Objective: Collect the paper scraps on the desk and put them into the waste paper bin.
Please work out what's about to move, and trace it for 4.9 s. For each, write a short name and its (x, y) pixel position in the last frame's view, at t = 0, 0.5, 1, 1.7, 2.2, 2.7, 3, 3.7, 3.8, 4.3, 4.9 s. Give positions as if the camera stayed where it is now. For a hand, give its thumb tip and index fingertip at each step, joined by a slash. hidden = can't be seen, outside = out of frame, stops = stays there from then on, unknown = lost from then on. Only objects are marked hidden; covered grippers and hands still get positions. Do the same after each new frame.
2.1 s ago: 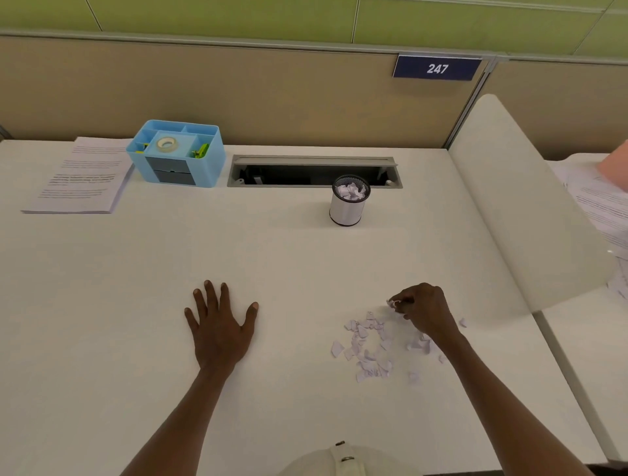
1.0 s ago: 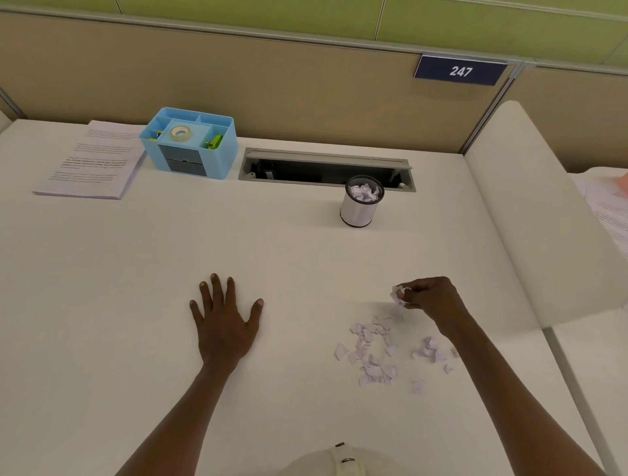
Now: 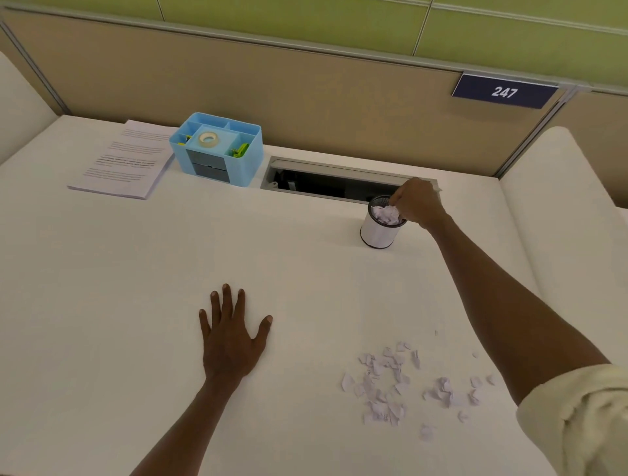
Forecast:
pinch of paper scraps: hidden hidden hidden hidden hidden hidden (395, 350) (370, 344) (369, 344) (371, 345) (390, 315)
large bunch of paper scraps: (382, 383) (382, 383) (382, 383) (382, 383) (382, 383) (382, 383) (361, 379) (350, 367) stops
right hand: (401, 200)/(397, 201) (406, 203)/(390, 203) (402, 273)/(388, 272) (445, 351)/(435, 340) (413, 351)/(442, 343) (449, 383)/(487, 379) (382, 353)/(420, 344) (376, 360)/(367, 341) (384, 356)/(373, 358) (391, 353)/(379, 353) (388, 320)/(388, 315)

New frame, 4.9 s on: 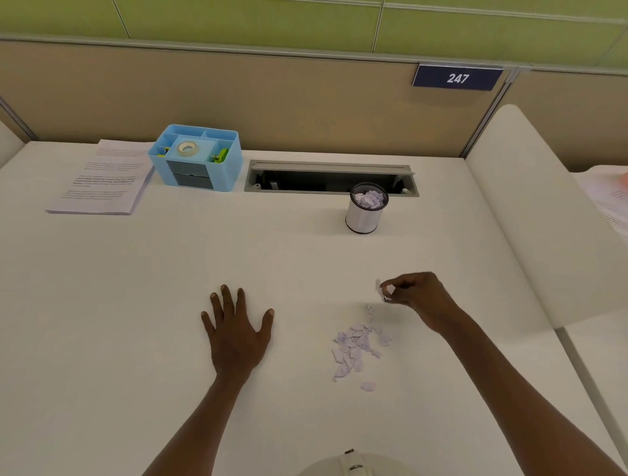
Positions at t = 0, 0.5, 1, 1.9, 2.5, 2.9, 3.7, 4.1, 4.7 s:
pinch of paper scraps: (384, 290) (371, 196) hidden hidden hidden hidden hidden hidden hidden
large bunch of paper scraps: (354, 346) (354, 346) (354, 346) (354, 346) (349, 349) (356, 341) (375, 313) (383, 224) (361, 197)
right hand: (383, 294)/(382, 289) (376, 193)/(376, 192) (374, 205)/(367, 200) (397, 243)/(385, 241) (340, 366)/(345, 322) (367, 346)/(359, 350) (372, 312)/(371, 310) (381, 222)/(381, 221) (361, 187)/(361, 191)

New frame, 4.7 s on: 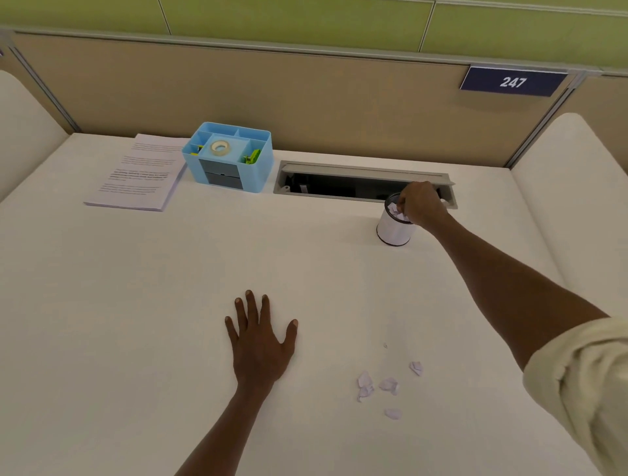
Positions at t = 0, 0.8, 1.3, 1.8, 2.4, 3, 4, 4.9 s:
small bunch of paper scraps: (385, 387) (385, 387) (385, 387) (385, 387) (371, 377) hidden hidden (410, 318)
right hand: (398, 197)/(397, 202) (412, 209)/(400, 207) (436, 258)/(415, 258) (398, 358)/(397, 340) (358, 375)/(394, 325) (350, 366)/(356, 326) (391, 363)/(364, 347) (405, 318)/(405, 311)

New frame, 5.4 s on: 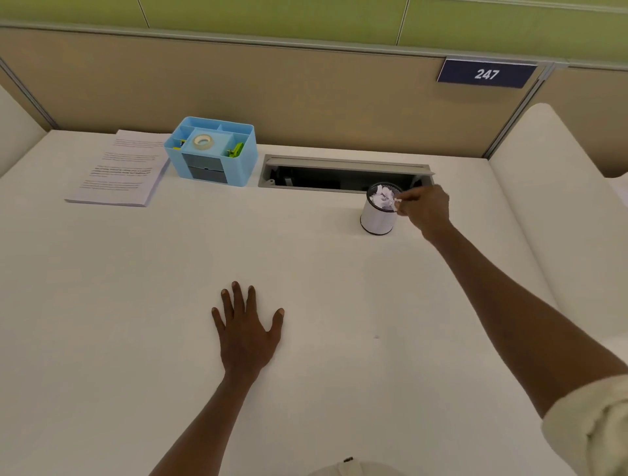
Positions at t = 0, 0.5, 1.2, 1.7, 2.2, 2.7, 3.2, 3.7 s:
small bunch of paper scraps: (396, 202) (384, 197) (383, 198) hidden hidden hidden hidden hidden
right hand: (399, 204)/(398, 198) (394, 189)/(388, 185) (404, 206)/(395, 208) (384, 333)/(375, 330) (389, 334)/(386, 342) (399, 266)/(400, 273) (405, 185)/(400, 193) (406, 193)/(397, 195)

